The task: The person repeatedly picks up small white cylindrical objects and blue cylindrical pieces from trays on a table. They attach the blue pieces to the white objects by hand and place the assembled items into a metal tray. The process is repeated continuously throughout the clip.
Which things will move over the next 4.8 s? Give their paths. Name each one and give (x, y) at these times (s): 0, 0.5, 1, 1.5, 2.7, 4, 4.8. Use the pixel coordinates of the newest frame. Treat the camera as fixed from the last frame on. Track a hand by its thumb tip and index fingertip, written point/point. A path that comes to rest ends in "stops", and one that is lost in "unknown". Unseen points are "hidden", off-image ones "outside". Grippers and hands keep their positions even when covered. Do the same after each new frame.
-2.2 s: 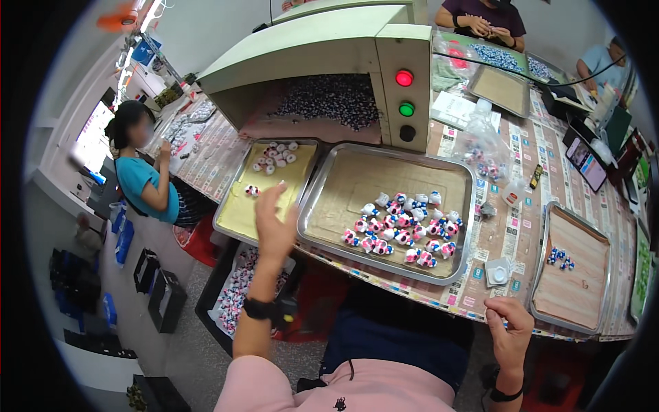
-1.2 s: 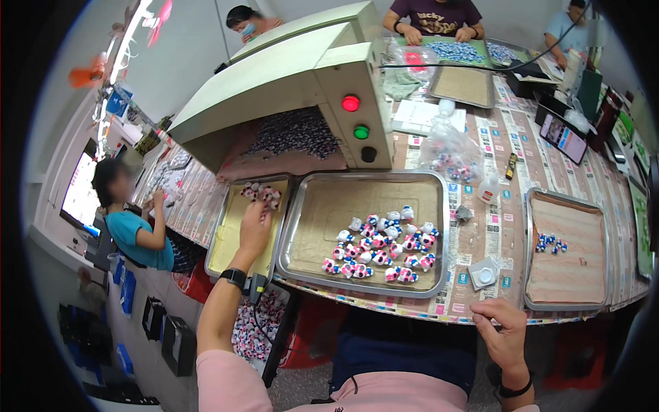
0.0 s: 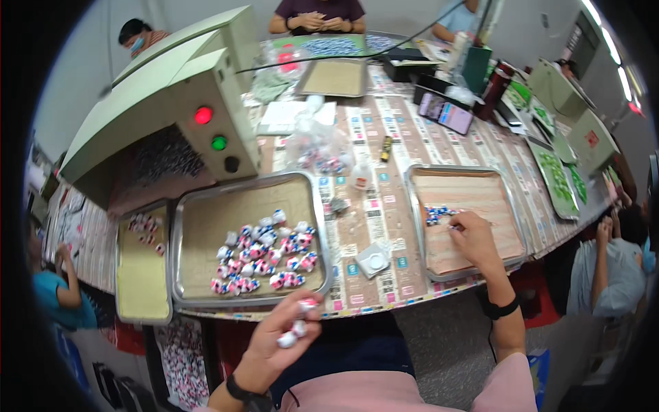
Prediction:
white and pink toy head: (307, 306) (347, 310) (347, 317) (352, 311) (357, 317) (225, 260) hidden
white and pink toy head: (299, 329) (334, 337) (332, 340) (336, 338) (337, 325) hidden (329, 309)
white and pink toy head: (286, 340) (323, 348) (323, 352) (327, 349) (335, 351) hidden (318, 343)
small blue toy body: (452, 225) (393, 272) (380, 260) (373, 280) (362, 314) (235, 255) hidden
small blue toy body: hidden hidden hidden hidden hidden (458, 214) (432, 246)
left hand: (286, 302)/(300, 291) (336, 313)/(350, 297) (337, 318)/(352, 302) (342, 313)/(354, 299) (353, 323)/(357, 310) (229, 265)/(229, 252) (319, 294)/(345, 293)
right hand: (454, 231)/(452, 222) (398, 274)/(395, 266) (385, 262)/(382, 256) (381, 285)/(379, 277) (366, 315)/(362, 305) (467, 224)/(465, 212) (435, 251)/(430, 241)

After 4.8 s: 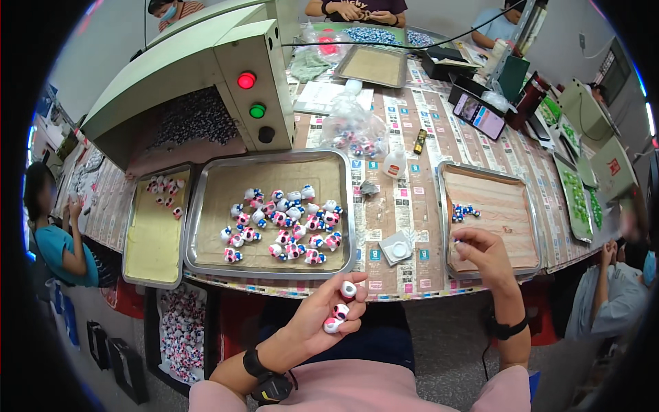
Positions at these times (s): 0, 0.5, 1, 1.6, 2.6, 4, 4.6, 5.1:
white and pink toy head: (348, 290) (362, 296) (364, 301) (370, 297) (371, 307) (253, 251) stops
white and pink toy head: (341, 311) (352, 310) hidden hidden (347, 311) (282, 278) (354, 299) (360, 300)
white and pink toy head: (332, 324) (338, 328) (339, 332) (343, 330) (342, 334) (278, 301) (338, 312) hidden
small blue toy body: (456, 243) (422, 256) (403, 247) (388, 281) (378, 306) (261, 255) stops
small blue toy body: hidden hidden hidden hidden hidden (452, 239) (405, 246) (403, 249)
left hand: (341, 275)/(366, 277) (349, 287)/(371, 283) (357, 298)/(373, 292) (360, 297)/(374, 285) (365, 308)/(372, 298) (272, 271)/(291, 252) (340, 292)/(360, 282) (347, 299)/(361, 284)
right hand: (459, 248)/(454, 238) (423, 261)/(418, 249) (408, 253)/(406, 244) (396, 286)/(394, 275) (386, 309)/(382, 298) (452, 246)/(450, 237) (407, 250)/(405, 241) (408, 253)/(406, 245)

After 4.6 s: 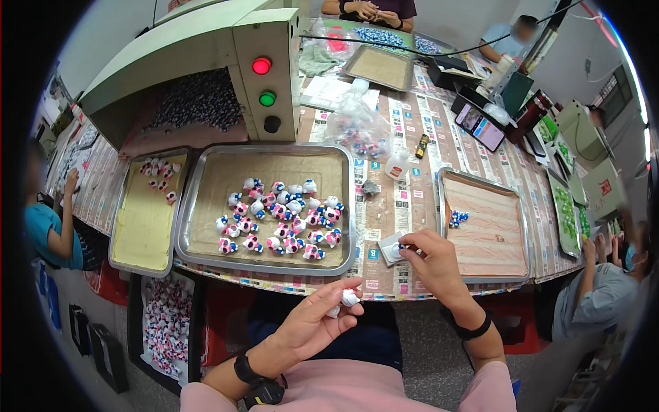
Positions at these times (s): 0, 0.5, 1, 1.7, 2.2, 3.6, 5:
white and pink toy head: (350, 298) (356, 299) (361, 300) (366, 302) (365, 306) hidden hidden
white and pink toy head: (334, 310) hidden hidden (345, 307) (341, 309) (234, 256) (359, 294)
small blue toy body: (402, 247) (399, 250) (391, 280) (379, 301) (374, 306) hidden hidden
small blue toy body: hidden hidden hidden hidden hidden (458, 243) (402, 252)
left hand: (337, 290)/(357, 281) (344, 297)/(358, 283) (348, 299)/(359, 286) (358, 307)/(365, 291) (359, 310)/(363, 297) (247, 270)/(249, 238) (351, 297)/(362, 285)
right hand: (403, 252)/(402, 242) (404, 254)/(402, 247) (395, 286)/(395, 274) (384, 308)/(380, 295) (378, 311)/(376, 299) (453, 250)/(451, 240) (406, 255)/(405, 246)

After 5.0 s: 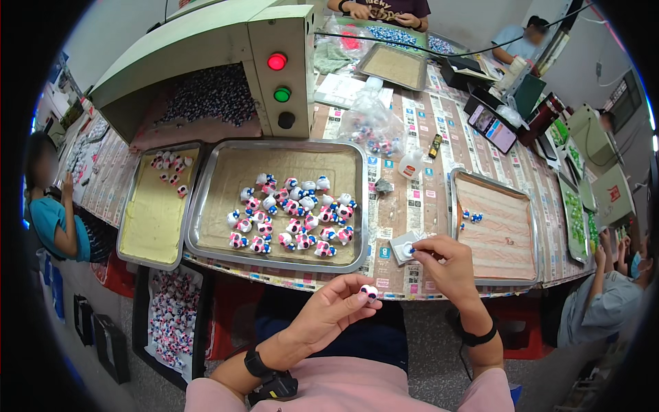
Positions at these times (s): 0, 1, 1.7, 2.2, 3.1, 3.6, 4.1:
white and pink toy head: (369, 293) (374, 297) (302, 252) hidden hidden hidden hidden
small blue toy body: (413, 251) (385, 295) (312, 250) hidden hidden hidden hidden
left hand: (361, 295)/(372, 283) (372, 306)/(374, 288) (306, 262)/(303, 244) (245, 211)/(240, 193) (195, 176)/(187, 158) (181, 179)/(176, 175) (159, 174)/(159, 177)
right hand: (417, 255)/(416, 246) (389, 300)/(388, 287) (390, 299)/(385, 284) (400, 302)/(395, 294) (406, 304)/(403, 298) (432, 290)/(428, 280) (399, 176)/(407, 161)

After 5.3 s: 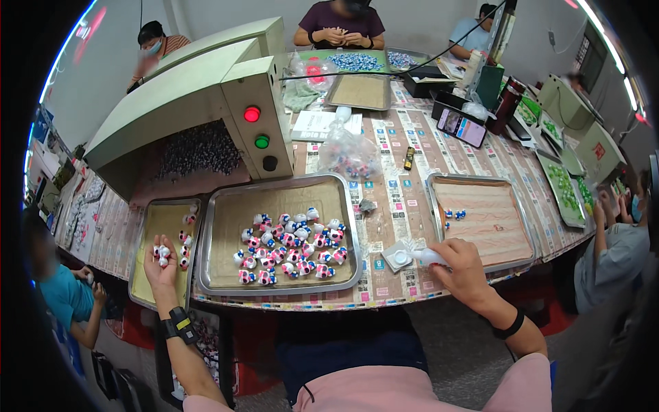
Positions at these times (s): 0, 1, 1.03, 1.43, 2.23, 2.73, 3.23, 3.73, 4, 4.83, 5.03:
white and pink toy head: (158, 251) (156, 257) (157, 256) (197, 276) (358, 318) (366, 311) (370, 314) (367, 319) (367, 316) (378, 317) (378, 317)
white and pink toy head: (165, 252) (169, 279) (170, 279) (206, 299) (345, 343) (353, 337) (357, 339) (354, 348) (356, 345) (355, 324) (354, 323)
white and pink toy head: (164, 262) (163, 283) (163, 283) (199, 302) (335, 342) (343, 337) (347, 340) (346, 346) (348, 342) (360, 343) (360, 342)
small blue toy body: hidden hidden hidden hidden (455, 216) (455, 238) (421, 264) (405, 254) (405, 255) (383, 312) (384, 313)
small white glue bottle: (428, 256) (427, 246) (429, 243) (395, 187) (389, 190) stops
left hand: (149, 242)/(156, 235) (147, 258)/(151, 245) (149, 259)/(152, 245) (224, 298)/(230, 276) (348, 324)/(356, 307) (357, 315)/(363, 301) (361, 316)/(366, 303) (353, 318)/(372, 305) (350, 311)/(371, 304) (363, 314)/(377, 310) (364, 314)/(376, 311)
right hand: (436, 268)/(435, 250) (434, 257)/(432, 240) (434, 253)/(432, 235) (388, 199)/(392, 184) (459, 219)/(458, 212) (456, 242)/(452, 233) (424, 268)/(420, 259) (409, 258)/(405, 251) (410, 260)/(407, 253) (390, 317)/(384, 306) (389, 317)/(383, 307)

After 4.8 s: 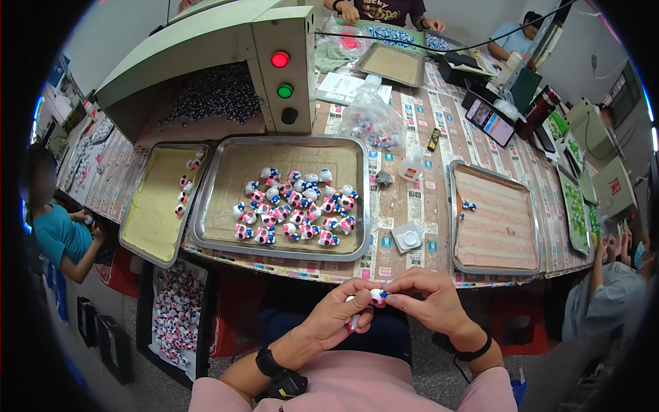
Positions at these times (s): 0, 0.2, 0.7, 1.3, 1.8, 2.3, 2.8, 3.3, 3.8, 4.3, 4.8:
white and pink toy head: (377, 298) (377, 298) (363, 289) (293, 244) stops
white and pink toy head: (351, 301) (351, 300) (334, 295) (302, 271) (276, 250) (348, 288) (354, 291) (360, 293) (372, 290) (372, 297) (369, 295)
white and pink toy head: (353, 322) (353, 322) hidden hidden (268, 264) (335, 316) (339, 314) (345, 316) (351, 317) (349, 301) (345, 297)
small blue toy body: (384, 294) (385, 295) (373, 290) (301, 245) stops
small blue toy body: hidden hidden hidden (462, 217) (462, 217) (465, 223) (422, 240) (416, 238) (385, 288) (380, 297) (379, 297)
left hand: (362, 291)/(377, 290) (363, 292)/(375, 291) (362, 294)/(364, 282) (299, 254)/(295, 240) (286, 253)/(290, 237) (341, 285)/(356, 278) (342, 286)/(356, 280) (351, 294)/(365, 282) (363, 294)/(372, 282) (370, 300)/(374, 289) (371, 299)/(374, 289)
right hand: (390, 300)/(386, 287) (388, 300)/(384, 288) (378, 296)/(376, 284) (427, 261)/(421, 250) (477, 224)/(473, 215) (461, 227)/(463, 220) (425, 246)/(422, 236) (418, 242)/(416, 235) (393, 292)/(390, 280) (385, 302)/(382, 290) (386, 301)/(381, 290)

